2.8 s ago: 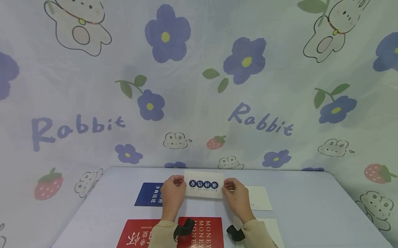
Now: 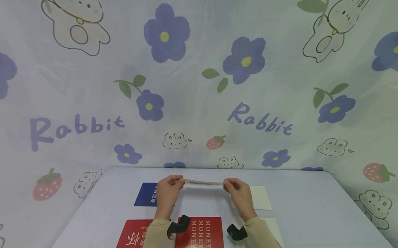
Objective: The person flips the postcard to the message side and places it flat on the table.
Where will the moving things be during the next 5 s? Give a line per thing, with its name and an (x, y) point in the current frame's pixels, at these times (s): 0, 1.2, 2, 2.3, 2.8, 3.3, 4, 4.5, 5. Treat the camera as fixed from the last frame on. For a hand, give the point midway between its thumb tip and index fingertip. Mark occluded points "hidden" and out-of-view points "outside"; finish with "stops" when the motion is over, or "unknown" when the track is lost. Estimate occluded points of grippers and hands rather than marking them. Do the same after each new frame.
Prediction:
white postcard with blue circles: (204, 183) (204, 185) (204, 187) (204, 187) (204, 188) (203, 189) (203, 191) stops
left hand: (175, 179) (175, 181) (176, 183) (177, 185) (177, 186) (176, 187) (178, 190) stops
right hand: (218, 183) (218, 184) (218, 185) (218, 185) (217, 186) (216, 189) (215, 193) stops

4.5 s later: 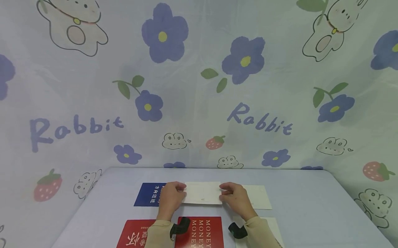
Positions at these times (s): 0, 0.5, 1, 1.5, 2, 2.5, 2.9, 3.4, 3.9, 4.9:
left hand: (178, 192) (178, 193) (178, 193) (178, 193) (178, 193) (178, 191) (178, 190) (174, 186) (173, 195) (174, 220)
right hand: (213, 194) (213, 195) (212, 196) (211, 197) (211, 197) (210, 196) (207, 196) (206, 195) (207, 202) (213, 219)

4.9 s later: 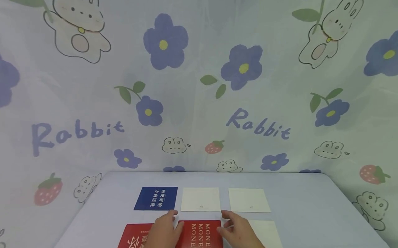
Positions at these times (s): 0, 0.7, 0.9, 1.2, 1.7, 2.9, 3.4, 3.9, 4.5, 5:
red MONEY postcard: (200, 237) (200, 237) (200, 237) (200, 237) (200, 235) (200, 230) (199, 226) (200, 226) stops
left hand: (174, 223) (177, 230) (177, 230) (178, 230) (178, 228) (175, 222) (173, 220) (172, 219) stops
right hand: (212, 222) (211, 230) (210, 232) (209, 232) (210, 231) (213, 226) (214, 222) (215, 223) (217, 222) (217, 220)

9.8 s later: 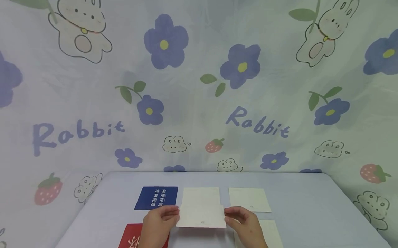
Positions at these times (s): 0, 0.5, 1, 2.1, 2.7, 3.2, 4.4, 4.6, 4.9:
red MONEY postcard: (201, 216) (201, 217) (201, 221) (201, 230) (201, 232) (202, 235) (202, 238) stops
left hand: (171, 214) (171, 217) (171, 221) (173, 230) (174, 232) (175, 236) unknown
right hand: (217, 217) (216, 219) (217, 220) (218, 233) (216, 236) (216, 238) stops

